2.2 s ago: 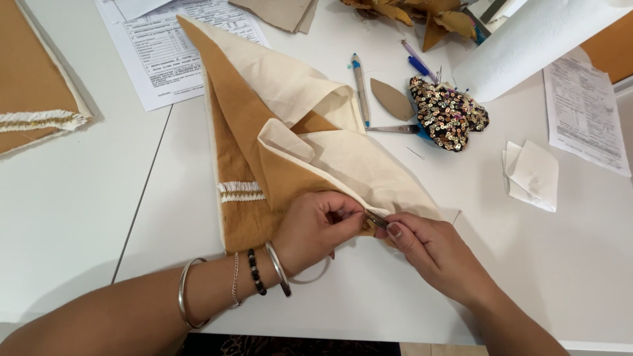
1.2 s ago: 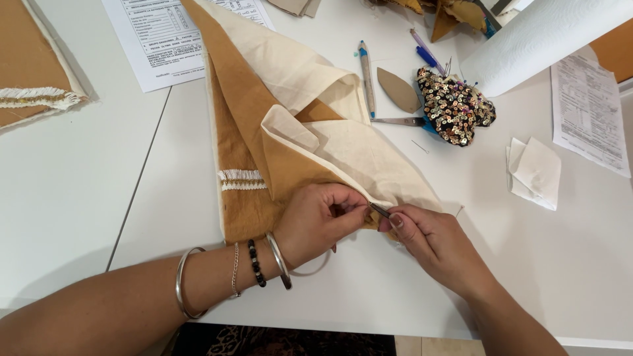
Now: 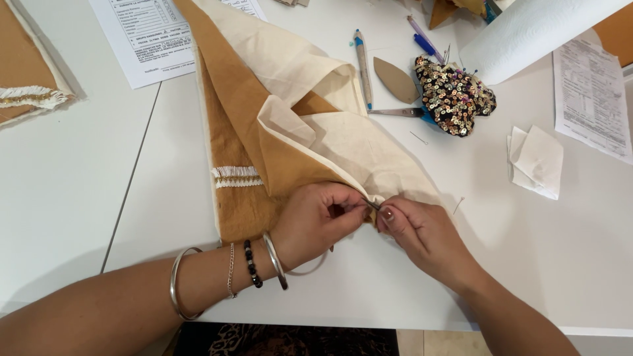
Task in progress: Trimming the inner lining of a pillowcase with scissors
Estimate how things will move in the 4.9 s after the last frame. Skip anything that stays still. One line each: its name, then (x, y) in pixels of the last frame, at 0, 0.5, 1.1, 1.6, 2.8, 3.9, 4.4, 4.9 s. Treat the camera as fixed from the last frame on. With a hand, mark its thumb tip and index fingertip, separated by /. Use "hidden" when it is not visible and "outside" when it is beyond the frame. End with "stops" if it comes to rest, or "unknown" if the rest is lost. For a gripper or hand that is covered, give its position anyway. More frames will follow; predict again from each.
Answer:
blue-handled thread snips: (377, 208) (398, 206) (400, 205) (416, 215) (374, 205) (402, 210) (403, 196) (398, 196)
left hand: (366, 212)/(365, 213) (367, 211)/(364, 211) (368, 206)/(365, 210) (366, 198)/(361, 209) (360, 205)/(359, 208) (361, 208)/(360, 209) (368, 212)/(367, 216) (367, 202)/(363, 205)
right hand: (387, 207)/(378, 222) (374, 205)/(380, 191) (378, 206)/(378, 196) (419, 222)/(400, 213) (388, 205)/(376, 215) (373, 208)/(377, 188) (383, 197)/(383, 191) (381, 198)/(382, 187)

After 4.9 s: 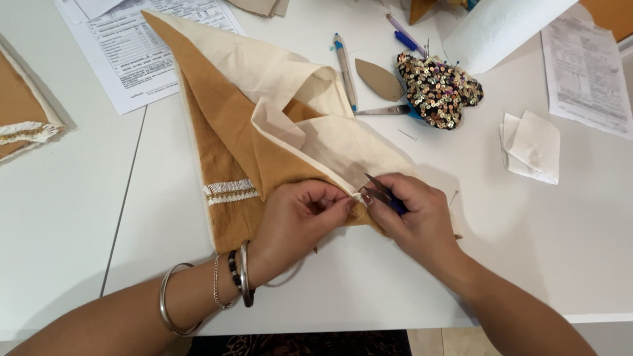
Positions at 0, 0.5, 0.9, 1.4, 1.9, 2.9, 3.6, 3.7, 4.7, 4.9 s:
blue-handled thread snips: (385, 195) (365, 211) (362, 207) (359, 205) (356, 207) (382, 187) (385, 193) (404, 200) (361, 204) (358, 204)
right hand: (368, 198)/(368, 187) (376, 220)/(360, 223) (368, 207)/(360, 218) (366, 206)/(359, 217) (361, 210)/(361, 224) (366, 198)/(364, 191) (370, 197)/(371, 183) (383, 213)/(385, 189) (368, 214)/(361, 221) (365, 204)/(361, 221)

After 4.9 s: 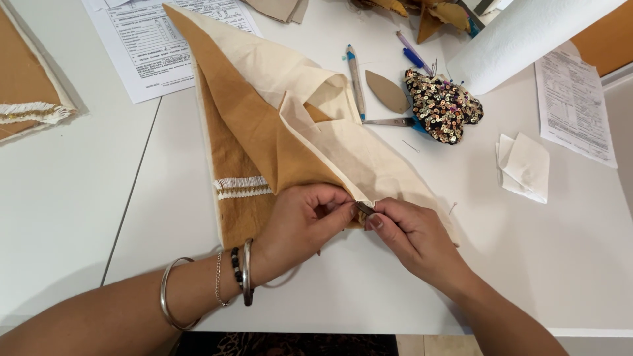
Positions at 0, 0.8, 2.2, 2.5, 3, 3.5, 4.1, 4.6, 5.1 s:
blue-handled thread snips: (367, 210) (389, 209) (374, 220) (371, 213) (367, 212) (368, 210) (368, 209) (365, 211) (405, 209)
right hand: (374, 210)/(368, 227) (365, 209)/(372, 189) (388, 230)/(368, 226) (382, 224)/(365, 220) (380, 217)/(367, 224) (380, 213)/(368, 227) (378, 209)/(371, 228) (373, 211)/(369, 225) (372, 211)/(377, 187)

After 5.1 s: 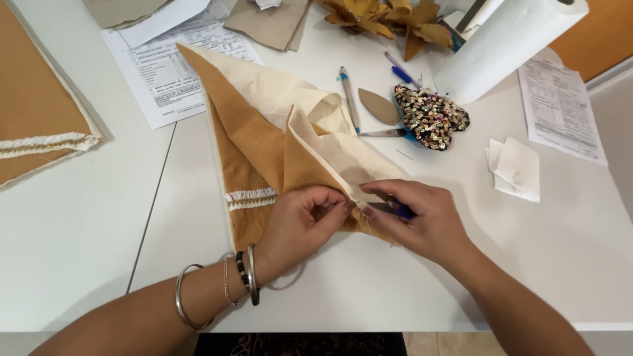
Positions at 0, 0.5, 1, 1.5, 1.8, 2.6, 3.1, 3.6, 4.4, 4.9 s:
tan and cream pillowcase: (295, 156) (298, 158) (302, 159) (300, 159) (300, 157) (309, 152) (319, 150) (325, 158) (304, 149) (298, 155)
blue-handled thread snips: (394, 208) (374, 200) (377, 194) (378, 195) (377, 200) (378, 183) (398, 191) (409, 204) (420, 193) (387, 191)
left hand: (347, 206)/(349, 209) (349, 206)/(347, 209) (354, 205)/(351, 213) (354, 201)/(351, 210) (352, 199)/(352, 207) (345, 190)/(345, 200) (322, 163)/(322, 170) (331, 195)/(326, 199) (334, 182)/(336, 180) (348, 217)/(343, 212)
right hand: (365, 212)/(367, 190) (360, 204)/(360, 190) (362, 196)/(364, 190) (359, 198)/(362, 186) (358, 203)/(362, 190) (363, 185)/(363, 181) (385, 205)/(380, 194) (407, 219)/(398, 200) (391, 199)/(395, 180) (365, 201)/(367, 189)

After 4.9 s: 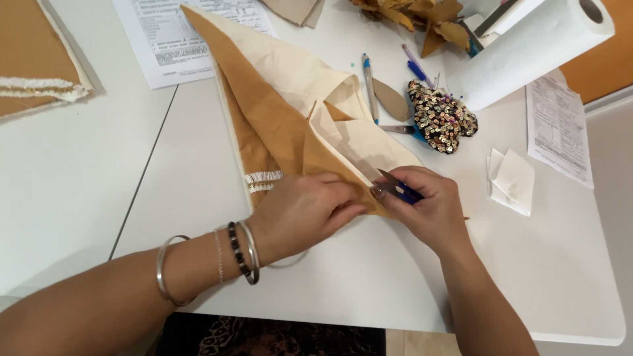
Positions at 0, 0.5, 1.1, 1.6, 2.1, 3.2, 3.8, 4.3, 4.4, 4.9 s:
blue-handled thread snips: (400, 188) (393, 185) (379, 202) (375, 199) (374, 197) (396, 191) (393, 197) (415, 197) (408, 205) (373, 199)
left hand: (360, 210)/(354, 204) (363, 197)/(358, 200) (357, 193)/(356, 197) (358, 196)/(357, 200) (358, 195)/(359, 198) (367, 203)/(360, 204) (368, 196)/(363, 197) (363, 191)/(360, 194) stops
right hand: (376, 195)/(380, 183) (373, 189)/(379, 180) (393, 203)/(378, 210) (386, 197)/(376, 207) (383, 196)/(373, 205) (376, 187)/(381, 177) (375, 196)/(375, 189) (397, 202)/(404, 184) (419, 212)/(400, 204) (385, 206)/(371, 206)

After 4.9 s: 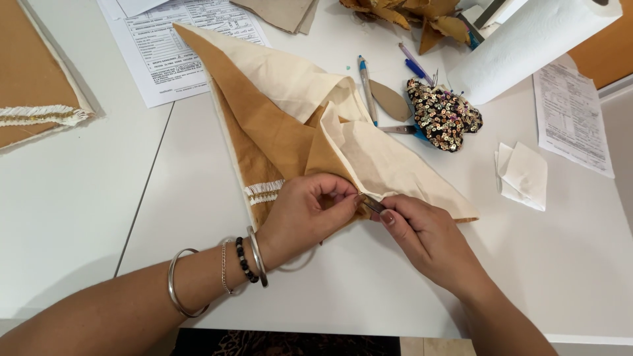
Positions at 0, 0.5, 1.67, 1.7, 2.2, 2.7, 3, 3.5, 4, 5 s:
blue-handled thread snips: (375, 205) (375, 203) (394, 208) (397, 208) (402, 187) (404, 197) (414, 189) (371, 202) (367, 199) (393, 189)
right hand: (388, 211)/(374, 212) (385, 202)/(378, 214) (360, 215)/(370, 187) (360, 214)/(370, 189) (381, 187)/(379, 182) (381, 192)/(380, 188) (391, 189)/(394, 176) (380, 208)/(371, 213) (374, 204)/(368, 210) (377, 189)/(374, 183)

